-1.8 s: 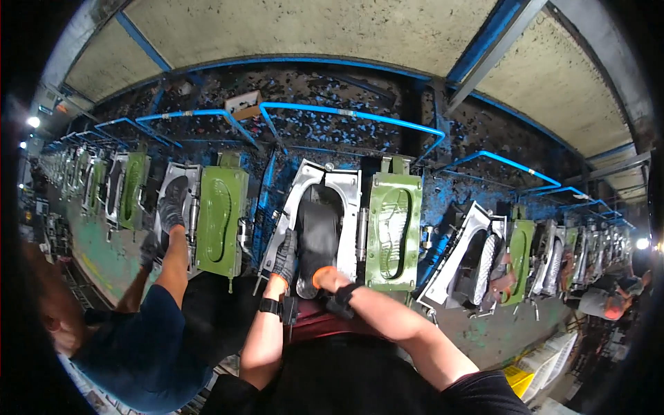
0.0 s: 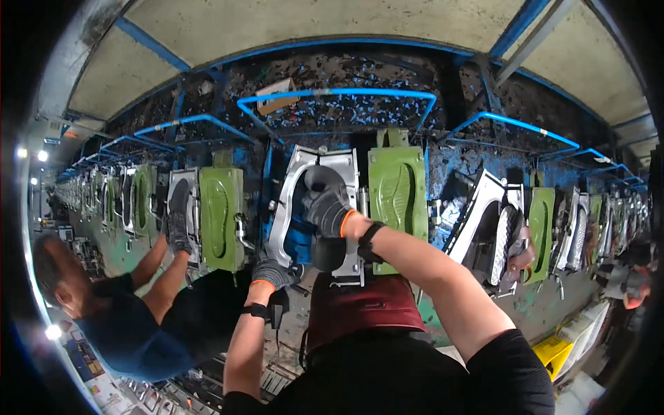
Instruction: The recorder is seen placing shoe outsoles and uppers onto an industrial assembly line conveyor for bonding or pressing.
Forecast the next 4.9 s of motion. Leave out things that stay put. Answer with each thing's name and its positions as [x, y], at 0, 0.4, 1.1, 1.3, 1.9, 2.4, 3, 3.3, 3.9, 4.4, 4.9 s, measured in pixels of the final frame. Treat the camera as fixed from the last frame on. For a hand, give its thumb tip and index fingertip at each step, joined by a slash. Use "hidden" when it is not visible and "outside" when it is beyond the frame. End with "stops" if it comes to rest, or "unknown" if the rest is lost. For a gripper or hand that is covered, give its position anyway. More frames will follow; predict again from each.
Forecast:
brown sandal upper with black insole: [519, 249] [519, 249] [519, 249] [519, 249] [519, 249] [519, 249] [527, 252] [530, 233] [507, 211] [504, 263] [509, 255]
silver hinged mold frame: [314, 213] [341, 213] [326, 211] [328, 210] [338, 216] [331, 218] [371, 222] stops
left hand: [291, 268]/[263, 236] [317, 270]/[309, 249] [341, 209]/[335, 181] [355, 219]/[340, 186] [344, 195]/[338, 173] [289, 225]/[290, 224] [499, 285]/[506, 265] [522, 253]/[522, 230] [475, 264]/[474, 251] [482, 243]/[470, 246] [487, 242]/[482, 234]
right hand: [320, 219]/[312, 209] [324, 234]/[319, 209] [325, 286]/[326, 258] [319, 289]/[329, 255] [348, 307]/[346, 297] [354, 306]/[340, 288] [507, 290]/[511, 285] [512, 269]/[514, 259] [486, 246]/[480, 240] [497, 253]/[499, 251] [501, 248]/[503, 247]

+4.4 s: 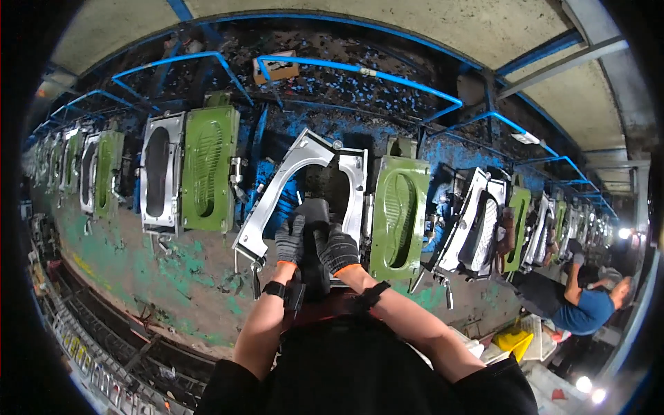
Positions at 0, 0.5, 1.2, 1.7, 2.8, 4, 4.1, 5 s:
brown sandal upper with black insole: [313, 244] [321, 236] [325, 218] [332, 219] stops
silver hinged mold frame: [306, 205] [306, 205] [306, 205] [308, 205] [336, 223] [341, 225] [324, 226] [337, 222]
left hand: [299, 218]/[295, 221] [311, 218]/[308, 209] [305, 237]/[301, 223] [271, 265]/[252, 234] [348, 212]/[345, 185] [283, 183]/[308, 188] [275, 194]/[297, 201] [486, 277]/[496, 264]
right hand: [318, 233]/[329, 231] [332, 229]/[340, 229] [323, 232]/[321, 217] [323, 228]/[315, 217] [312, 295]/[324, 261] [337, 307]/[336, 293] [331, 308]/[327, 296] [487, 282]/[490, 278]

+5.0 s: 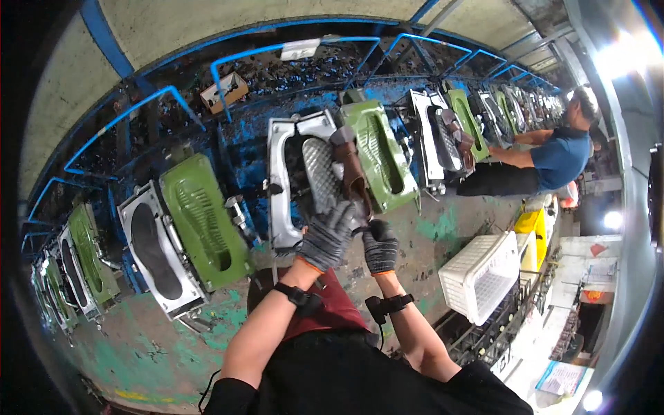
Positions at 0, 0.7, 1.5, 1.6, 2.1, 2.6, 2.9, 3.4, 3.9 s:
brown sandal upper with black insole: [353, 174] [340, 144] [322, 210] [322, 204] [329, 172] [328, 172] [325, 177] [329, 172] [323, 173]
silver hinged mold frame: [306, 178] [306, 178] [306, 178] [306, 178] [306, 178] [306, 178] [304, 189] [327, 176] [320, 176]
left hand: [345, 228]/[346, 207] [302, 172]/[291, 159] [294, 194]/[297, 191] [301, 194]/[299, 193] [307, 169]/[295, 166] [314, 213]/[309, 201] [306, 266]/[266, 251] [335, 226]/[319, 201] [318, 198]/[321, 199]
right hand: [364, 230]/[368, 223] [346, 172]/[350, 171] [314, 185]/[315, 180] [325, 191]/[329, 189] [342, 180]/[348, 182] [307, 190]/[299, 187] [316, 189]/[300, 179] [353, 222]/[337, 194] [330, 193]/[325, 194]

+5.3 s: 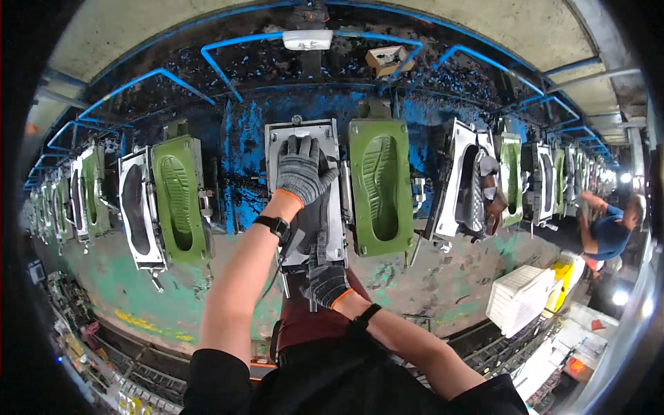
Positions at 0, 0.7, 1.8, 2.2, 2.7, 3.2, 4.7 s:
brown sandal upper with black insole: [492, 193] [492, 193] [492, 193] [491, 190] [510, 189] [482, 153] [469, 183]
left hand: [332, 170]/[313, 140] [341, 193]/[320, 161] [449, 218]/[451, 203] [482, 234]/[484, 228] [499, 203]/[496, 188] [463, 198]/[449, 187] [448, 220]/[443, 203]
right hand: [304, 285]/[313, 249] [311, 290]/[310, 277] [435, 238]/[428, 247] [489, 227]/[495, 214] [501, 206]/[501, 207] [478, 187]/[474, 186] [465, 188]/[456, 183]

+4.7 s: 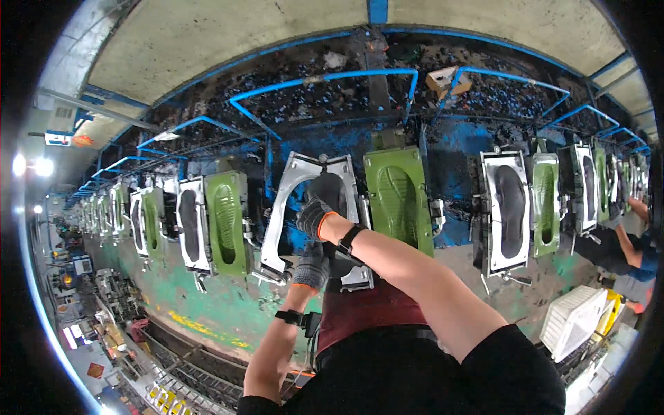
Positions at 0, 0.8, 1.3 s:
silver hinged mold frame: [313, 218] [326, 228] [323, 228]
left hand: [319, 261]/[313, 243] [328, 283]/[308, 263] [320, 250]/[322, 253]
right hand: [306, 231]/[303, 225] [323, 246]/[312, 225] [337, 248]/[339, 243]

